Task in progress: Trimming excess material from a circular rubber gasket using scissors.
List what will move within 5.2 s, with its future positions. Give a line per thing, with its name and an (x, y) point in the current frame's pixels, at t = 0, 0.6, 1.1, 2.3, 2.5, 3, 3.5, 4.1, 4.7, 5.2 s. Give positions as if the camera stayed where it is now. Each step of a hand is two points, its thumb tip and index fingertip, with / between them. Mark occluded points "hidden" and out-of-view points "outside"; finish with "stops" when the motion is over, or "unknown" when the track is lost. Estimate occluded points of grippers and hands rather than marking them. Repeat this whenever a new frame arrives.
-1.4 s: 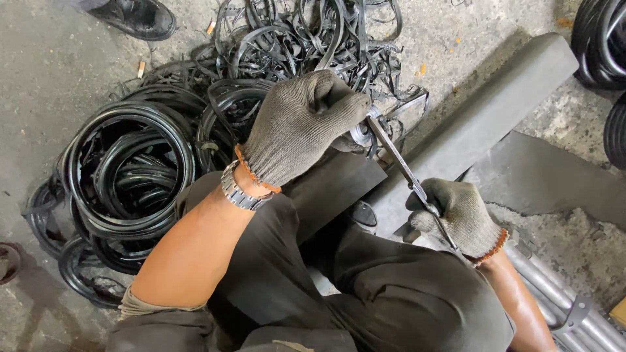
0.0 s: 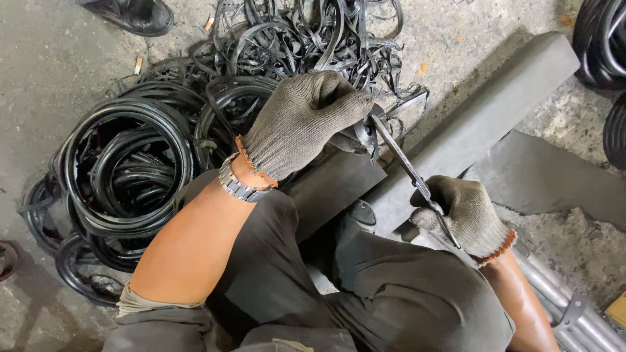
large metal scissors: (414, 178) (412, 176) (410, 167) (375, 128) (374, 127) (377, 121) (377, 121) (389, 113) outside hidden
small black rubber gasket: (358, 131) (354, 130) (374, 96) (371, 83) (371, 83) (377, 87) (375, 87) (371, 87) (476, 134) hidden
left hand: (365, 100)/(358, 119) (361, 98)/(351, 117) (367, 90)/(368, 89) (364, 80)/(366, 69) (363, 80)/(365, 68) (371, 87)/(371, 72) (368, 87)/(368, 73) (356, 78)/(360, 70) unknown
right hand: (411, 217)/(420, 200) (408, 215)/(420, 201) (402, 206)/(396, 194) (367, 169)/(359, 157) (367, 169)/(354, 157) (366, 163)/(355, 154) (365, 162)/(355, 153) (372, 167)/(368, 156) unknown

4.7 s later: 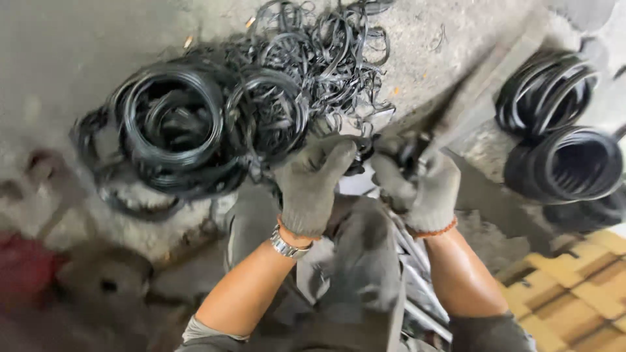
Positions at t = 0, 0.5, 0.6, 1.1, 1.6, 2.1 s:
large metal scissors: (448, 125) (191, 146) (82, 210) outside outside outside
small black rubber gasket: (360, 154) outside outside outside outside hidden
left hand: (344, 151)/(353, 144) outside outside outside outside unknown
right hand: (382, 158)/(388, 148) outside outside outside outside unknown

